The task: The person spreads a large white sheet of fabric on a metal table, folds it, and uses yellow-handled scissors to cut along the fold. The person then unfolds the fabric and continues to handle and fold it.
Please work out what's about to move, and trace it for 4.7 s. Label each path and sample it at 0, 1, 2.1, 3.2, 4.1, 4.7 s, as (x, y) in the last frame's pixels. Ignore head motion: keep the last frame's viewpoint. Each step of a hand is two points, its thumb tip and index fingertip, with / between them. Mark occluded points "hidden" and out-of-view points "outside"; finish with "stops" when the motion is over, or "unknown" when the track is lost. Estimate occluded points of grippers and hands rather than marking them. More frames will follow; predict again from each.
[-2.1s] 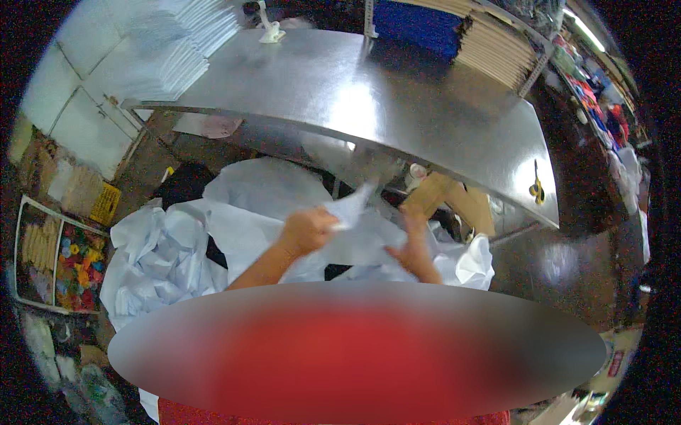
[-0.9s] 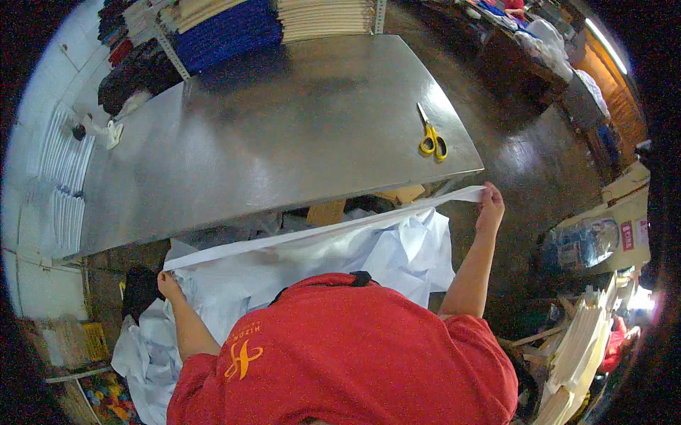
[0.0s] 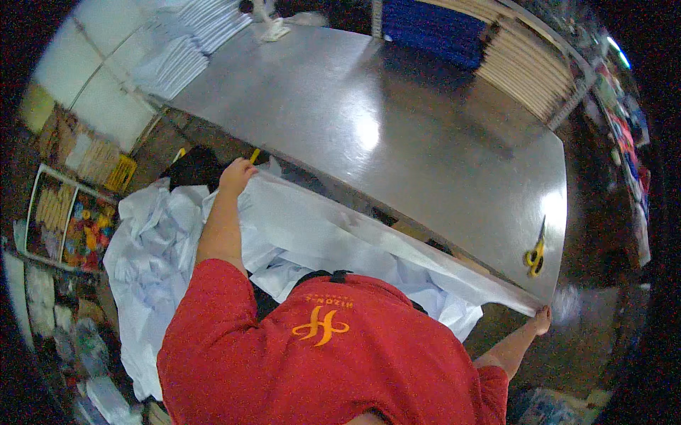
large white fabric sheet: (356, 242) (414, 265) (333, 253) (414, 280) (355, 241) (398, 258)
left hand: (257, 171)/(249, 169) (244, 147)/(240, 145) (337, 240)/(340, 237) (209, 156)/(211, 151) (256, 153)/(250, 152) (252, 154)/(248, 151)
right hand: (548, 304)/(549, 303) (542, 299)/(541, 302) (399, 270)/(397, 263) (543, 313)/(543, 316) (552, 308)/(551, 311) (544, 313)/(544, 317)

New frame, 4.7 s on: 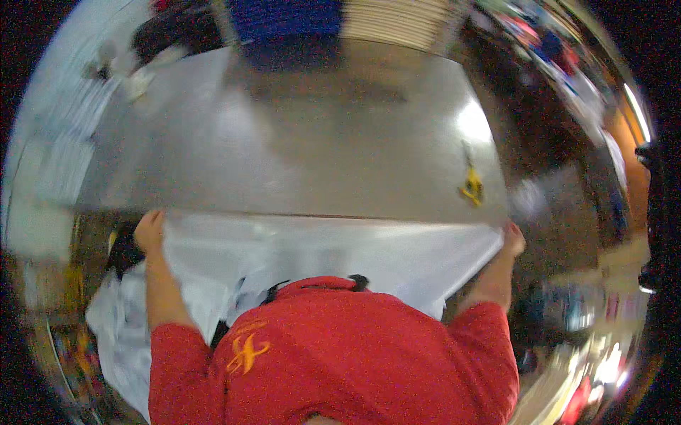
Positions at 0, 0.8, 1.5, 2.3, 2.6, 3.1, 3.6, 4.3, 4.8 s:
large white fabric sheet: (330, 246) (293, 252) (273, 257) (280, 240) (340, 253) (283, 239) (273, 238) (342, 234) (301, 245)
left hand: (161, 214)/(156, 213) (276, 244)/(275, 240) (226, 261)/(227, 257) (125, 217)/(127, 214) (130, 235)/(130, 234) (156, 216)/(152, 215) (166, 201)/(161, 201) (155, 208)/(150, 208) (263, 243)/(261, 239)
right hand: (507, 225)/(510, 228) (317, 247)/(314, 230) (451, 199)/(454, 186) (506, 234)/(509, 230) (500, 218)/(501, 219) (507, 216)/(508, 216) (510, 215)/(513, 215) (503, 216)/(503, 215) (362, 245)/(362, 233)

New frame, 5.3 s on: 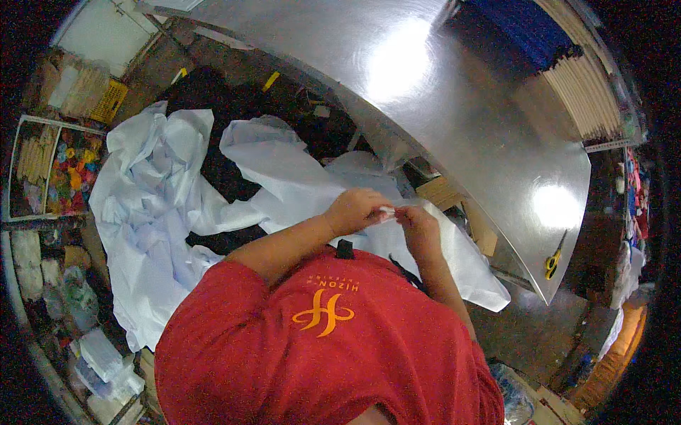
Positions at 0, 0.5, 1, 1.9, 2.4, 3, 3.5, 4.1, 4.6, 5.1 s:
large white fabric sheet: (319, 197) (417, 234) (447, 244) (407, 199) (427, 210) (449, 245) (401, 238) (463, 254) (453, 265) (437, 232)
left hand: (380, 212)/(383, 206) (269, 179)/(273, 174) (192, 54)/(193, 47) (308, 83)/(298, 78) (308, 80)/(301, 75) (332, 125)/(331, 119) (409, 226)/(411, 220) (344, 215)/(344, 210) (296, 236)/(307, 234) (224, 91)/(224, 85)
right hand: (401, 216)/(399, 211) (601, 363)/(605, 354) (547, 327)/(547, 326) (540, 303)/(538, 305) (538, 305)/(538, 305) (531, 309)/(529, 313) (412, 228)/(414, 221) (605, 351)/(609, 340) (611, 341)/(610, 342) (589, 276)/(588, 269)

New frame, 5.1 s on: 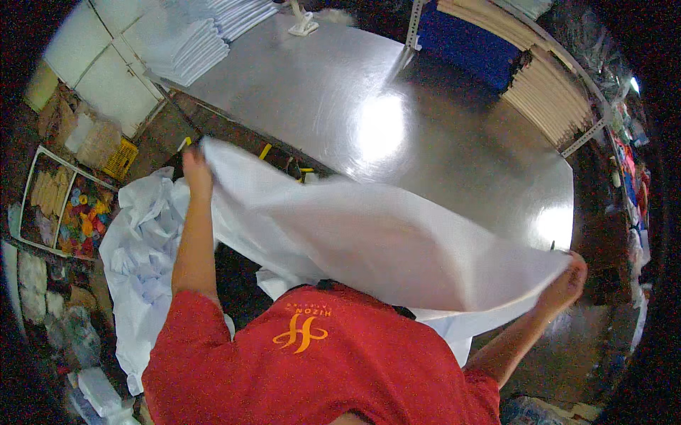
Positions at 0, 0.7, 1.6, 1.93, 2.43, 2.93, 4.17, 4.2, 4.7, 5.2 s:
large white fabric sheet: (372, 242) (355, 213) (456, 301) (422, 287) (428, 284) (368, 256) (421, 274) (425, 276) (419, 276) (356, 272)
left hand: (211, 151)/(211, 146) (205, 200)/(205, 196) (268, 209)/(270, 209) (272, 184)/(269, 182) (276, 194)/(268, 193) (277, 189)/(273, 186) (281, 152)/(278, 150) (278, 152)/(275, 149) (293, 178)/(290, 174) (361, 248)/(363, 243)
right hand: (573, 259)/(570, 252) (547, 299)/(544, 297) (590, 360)/(594, 357) (551, 330)/(550, 330) (541, 322)/(542, 322) (544, 323)/(545, 324) (536, 327)/(537, 328) (537, 325)/(538, 326) (533, 325)/(535, 324) (372, 261)/(377, 242)

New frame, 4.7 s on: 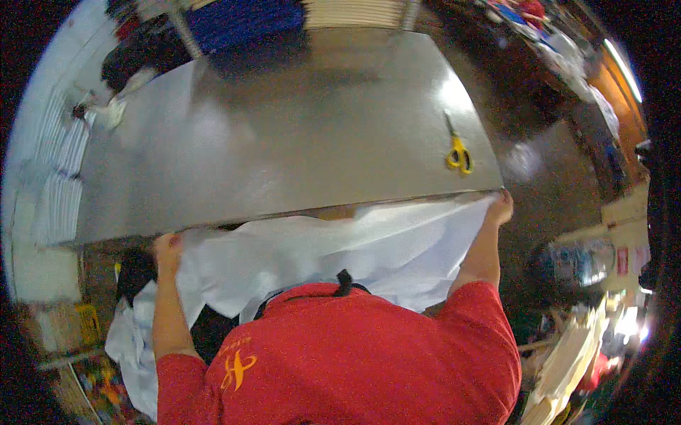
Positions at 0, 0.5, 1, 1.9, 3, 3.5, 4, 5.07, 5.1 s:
large white fabric sheet: (335, 244) (277, 283) (271, 278) (154, 254) (297, 253) (338, 242) (353, 245) (294, 238) (301, 238)
left hand: (182, 244)/(179, 242) (265, 260)/(264, 255) (256, 291)/(259, 286) (117, 333)/(109, 328) (112, 259)/(118, 252) (171, 253)/(167, 254) (204, 303)/(199, 302) (160, 224)/(156, 224) (160, 225)/(156, 225)
right hand: (499, 196)/(501, 194) (282, 265)/(274, 246) (300, 245)/(298, 238) (292, 183)/(292, 182) (527, 193)/(527, 192) (505, 193)/(508, 194) (503, 191)/(506, 190) (506, 185)/(508, 185) (505, 185)/(508, 185)

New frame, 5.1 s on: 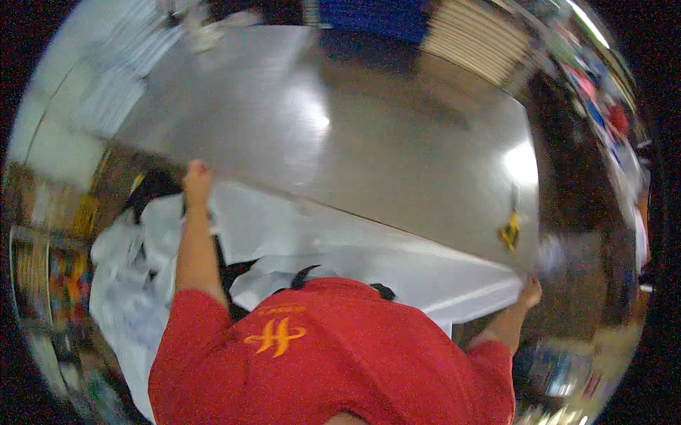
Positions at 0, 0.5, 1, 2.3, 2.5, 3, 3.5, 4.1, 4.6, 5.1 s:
large white fabric sheet: (340, 244) (387, 269) (351, 261) (277, 248) (294, 269) (272, 264) (128, 251) (182, 266) (233, 261) (232, 227)
left hand: (205, 169)/(200, 167) (194, 182)/(190, 179) (199, 181)/(195, 177) (299, 265)/(297, 258) (275, 272)/(280, 266) (223, 253)/(223, 251) (119, 311)/(115, 308) (219, 258)/(212, 246) (182, 267)/(184, 260) (136, 195)/(139, 184)
right hand: (530, 273)/(531, 273) (524, 281)/(524, 281) (530, 279)/(530, 275) (305, 271)/(304, 266) (330, 270)/(322, 262) (517, 233)/(523, 221) (233, 177)/(236, 178) (207, 253)/(209, 248) (498, 171)/(508, 154) (582, 310)/(584, 297)

